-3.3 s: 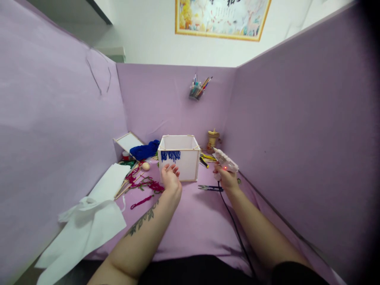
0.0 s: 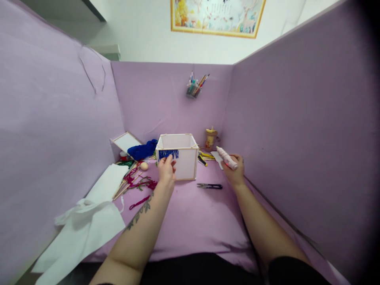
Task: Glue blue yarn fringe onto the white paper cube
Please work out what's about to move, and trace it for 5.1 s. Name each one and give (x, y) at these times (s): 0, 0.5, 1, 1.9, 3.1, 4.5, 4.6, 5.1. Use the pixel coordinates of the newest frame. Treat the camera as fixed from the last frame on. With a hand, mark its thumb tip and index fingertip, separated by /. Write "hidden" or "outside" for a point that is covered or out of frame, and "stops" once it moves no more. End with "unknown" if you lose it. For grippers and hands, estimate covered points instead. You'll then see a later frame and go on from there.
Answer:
pink hot glue gun: (227, 159) (226, 160) (226, 160) (229, 158) (220, 159) (238, 157) (237, 156) (226, 160)
left hand: (173, 154)/(169, 158) (175, 155)/(166, 157) (175, 155)/(165, 157) (181, 159)/(175, 155) (205, 176)/(203, 172) (199, 182)/(201, 186) (199, 183)/(202, 186) (188, 183)/(189, 186)
right hand: (223, 161)/(224, 160) (222, 162)/(223, 160) (222, 162)/(223, 160) (221, 160)/(224, 157) (206, 166)/(211, 161) (225, 157)/(230, 156) (224, 157)/(229, 155) (213, 163)/(217, 160)

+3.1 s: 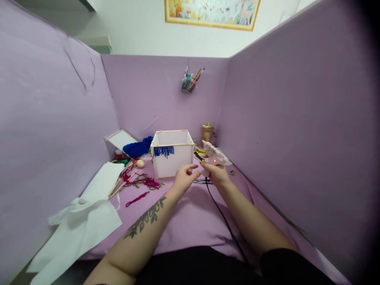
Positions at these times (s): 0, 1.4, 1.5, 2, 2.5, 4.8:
pink hot glue gun: (216, 154) (233, 152) (232, 152) (221, 155) (223, 160) (217, 174)
left hand: (200, 172)/(198, 168) (194, 178)/(197, 182) (194, 179)/(197, 182) (183, 179)/(185, 182) (152, 180)/(154, 180) (142, 130)/(137, 139)
right hand: (201, 162)/(206, 157) (220, 152)/(225, 151) (219, 153)/(224, 151) (209, 159)/(212, 156) (220, 168)/(219, 159) unknown

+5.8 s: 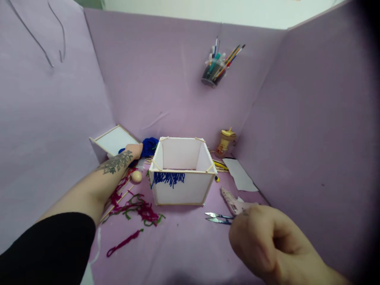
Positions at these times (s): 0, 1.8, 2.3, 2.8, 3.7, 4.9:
blue yarn skein: (145, 149) (204, 251) (197, 245) (187, 245) (188, 231) (185, 234)
tangle of magenta and green yarn scraps: (142, 210) outside outside outside outside outside
left hand: (143, 152)/(141, 148) (174, 246)/(173, 218) (167, 232)/(168, 218) (154, 229)/(162, 216) (144, 234)/(154, 217) (159, 254)/(166, 239)

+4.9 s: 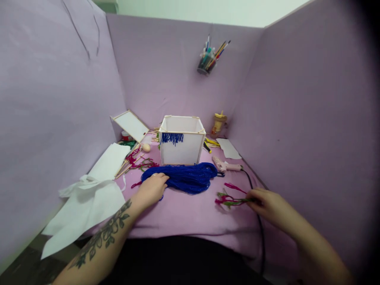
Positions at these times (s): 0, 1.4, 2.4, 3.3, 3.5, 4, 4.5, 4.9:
blue yarn skein: (183, 177) (179, 181) (188, 181) (188, 181) (193, 187) (188, 193) (193, 190) (192, 190)
tangle of magenta and green yarn scraps: (230, 198) (126, 163) stops
left hand: (166, 184)/(170, 179) (139, 185)/(140, 187) (126, 157)/(123, 161) (72, 143)/(69, 147) (55, 141)/(52, 145) (70, 131)/(62, 139) (192, 162)/(190, 161) (181, 146)/(180, 153)
right hand: (248, 200)/(245, 203) (206, 185)/(203, 180) (210, 161)/(207, 154) (199, 172)/(190, 162) (199, 165)/(194, 159) (176, 177)/(173, 175) (181, 154)/(178, 157) (191, 169)/(186, 163)

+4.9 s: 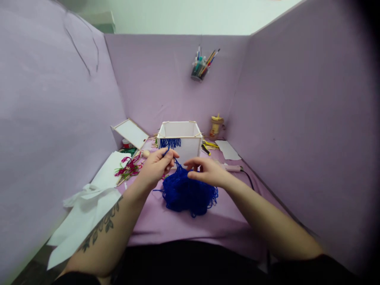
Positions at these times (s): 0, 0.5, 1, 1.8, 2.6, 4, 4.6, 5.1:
blue yarn skein: (189, 193) (189, 191) (191, 191) (189, 195) (191, 193) (189, 187) (201, 195) (203, 195)
left hand: (177, 150)/(177, 157) (158, 149)/(159, 153) (150, 148)/(151, 152) (142, 145)/(144, 150) (184, 168)/(183, 156) (216, 214)/(219, 214) (200, 193)/(197, 180) (206, 216)/(212, 194)
right hand: (189, 172)/(184, 167) (205, 171)/(207, 174) (237, 165)/(239, 182) (176, 172)/(175, 174) (187, 161)/(189, 161) (278, 168)/(266, 160) (232, 224)/(226, 230) (226, 197)/(210, 188)

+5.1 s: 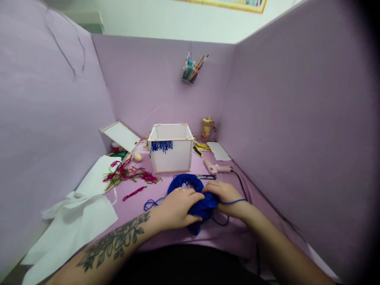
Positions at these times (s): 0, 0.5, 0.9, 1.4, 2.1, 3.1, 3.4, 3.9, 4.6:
blue yarn skein: (195, 198) (199, 136) (171, 138) (182, 148) (163, 196) (168, 198) (167, 198) (171, 198) (165, 198)
left hand: (197, 219)/(203, 196) (197, 184)/(196, 173) (127, 158)/(125, 143) unknown
right hand: (216, 198)/(202, 190) (200, 69)/(190, 65) (217, 83)/(216, 82) (234, 104)/(232, 102) (220, 165)/(216, 159) (254, 118)/(245, 113) (199, 140)/(193, 134) (281, 57)/(272, 36) (201, 131)/(201, 131)

